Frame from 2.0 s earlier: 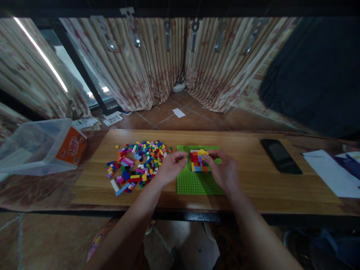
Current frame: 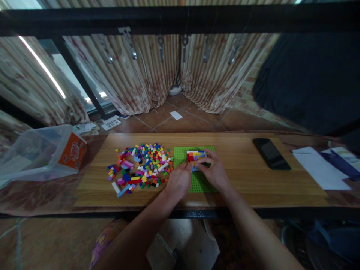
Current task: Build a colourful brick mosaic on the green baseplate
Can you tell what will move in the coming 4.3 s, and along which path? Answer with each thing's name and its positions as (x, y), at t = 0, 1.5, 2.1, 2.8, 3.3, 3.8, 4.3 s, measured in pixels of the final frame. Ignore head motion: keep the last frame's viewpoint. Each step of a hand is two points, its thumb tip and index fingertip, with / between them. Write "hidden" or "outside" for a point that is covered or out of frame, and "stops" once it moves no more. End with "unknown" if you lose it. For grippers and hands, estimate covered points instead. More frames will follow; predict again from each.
small dark blue brick: hidden hidden hidden hidden (162, 161) (207, 156) (203, 160)
left hand: (189, 172)/(194, 165) (123, 143)/(123, 137) (128, 161)/(132, 161) (147, 164)/(148, 166) (163, 164)/(162, 169) (171, 162)/(170, 165) (173, 162)/(172, 165)
right hand: (196, 162)/(196, 163) (146, 181)/(145, 172) (158, 169)/(157, 166) (163, 167)/(160, 164) (163, 165)/(157, 164) (210, 157)/(207, 156) (206, 159)/(204, 159)

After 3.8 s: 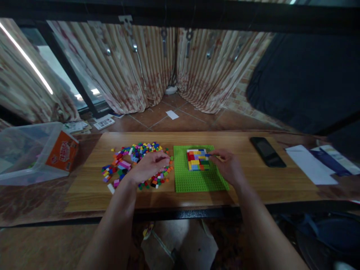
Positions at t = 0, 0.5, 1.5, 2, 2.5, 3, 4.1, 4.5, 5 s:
small dark blue brick: (207, 155) (204, 159) (201, 161) stops
left hand: (172, 162)/(171, 165) (173, 162)/(173, 165) (172, 163)/(172, 165) (171, 163)/(172, 164) (151, 149)/(155, 149) (158, 148)/(158, 147) (191, 160)/(193, 153) (189, 164)/(191, 153) (189, 164)/(192, 154)
right hand: (210, 156)/(207, 155) (206, 158)/(204, 158) (204, 160)/(202, 161) (202, 160)/(200, 161) (201, 160)/(200, 161) (201, 159)/(199, 161) (207, 160)/(204, 159) stops

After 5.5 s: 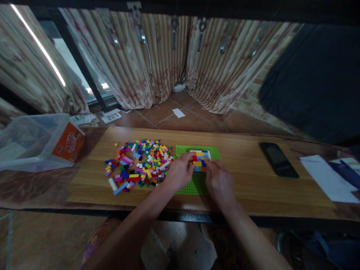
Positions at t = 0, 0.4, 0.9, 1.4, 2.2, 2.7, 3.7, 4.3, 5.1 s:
small purple brick: hidden hidden hidden hidden (203, 165) (196, 161) (202, 159) hidden hidden
left hand: (192, 166)/(196, 156) (192, 170)/(196, 159) (191, 170)/(194, 158) (139, 168)/(149, 164) (201, 171)/(205, 169) (196, 167)/(202, 160) (193, 171)/(205, 162) (193, 174)/(207, 161) (196, 174)/(206, 161)
right hand: (209, 167)/(204, 161) (208, 173)/(202, 162) (210, 170)/(205, 161) (211, 164)/(207, 160) (207, 172)/(201, 164) (212, 168)/(209, 159) (207, 165)/(203, 160) (211, 158)/(209, 156) (208, 159)/(205, 156)

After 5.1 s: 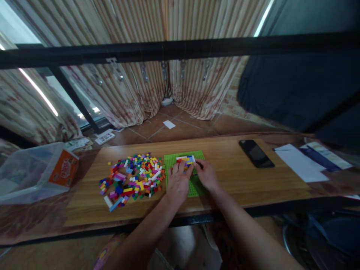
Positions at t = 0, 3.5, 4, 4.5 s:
left hand: (185, 179)/(193, 166) (146, 204)/(146, 189) (142, 195)/(117, 181) (133, 188)/(118, 174)

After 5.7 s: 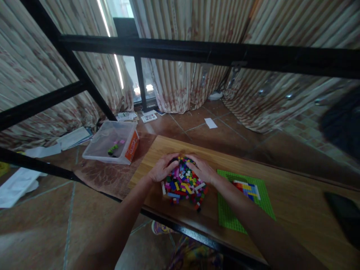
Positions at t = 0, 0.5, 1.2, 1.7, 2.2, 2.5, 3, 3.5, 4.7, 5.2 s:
blue rectangular brick: hidden hidden hidden hidden hidden (206, 211) (278, 234) (265, 210) (258, 203) (243, 203)
left hand: (177, 163)/(180, 156) (171, 205)/(163, 178) (172, 204)/(164, 179) (170, 202)/(165, 178) (171, 199)/(164, 177) (172, 198)/(165, 176) (172, 196)/(166, 175) (173, 200)/(164, 180) (234, 216)/(237, 195) (234, 218)/(238, 198)
right hand: (187, 164)/(183, 157) (192, 203)/(196, 177) (180, 193)/(176, 184) (169, 183)/(172, 182) (174, 184)/(172, 180) (208, 215)/(201, 209) (282, 241)/(273, 230) (270, 213)/(262, 207) (264, 206)/(257, 201) (248, 204)/(243, 200)

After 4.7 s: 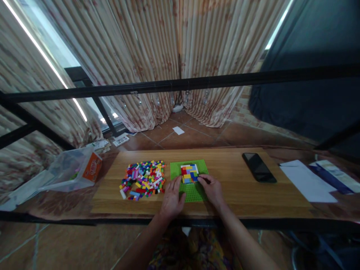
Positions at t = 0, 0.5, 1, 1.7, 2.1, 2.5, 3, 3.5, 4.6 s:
blue rectangular brick: (196, 177) (185, 181) (186, 181) (186, 181) (187, 185) stops
left hand: (183, 194)/(181, 177) (183, 196)/(182, 179) (185, 195)/(185, 180) (184, 195)/(182, 179) (181, 199)/(178, 178) (181, 202)/(180, 181) (168, 228)/(171, 206) (135, 216)/(141, 207) (140, 211)/(146, 203)
right hand: (199, 178)/(198, 177) (188, 180)/(187, 179) (191, 182)/(187, 179) (193, 189)/(188, 178) (204, 190)/(201, 176) (202, 198)/(202, 185) (198, 198)/(199, 187) (154, 182)/(151, 180) (156, 188)/(157, 187)

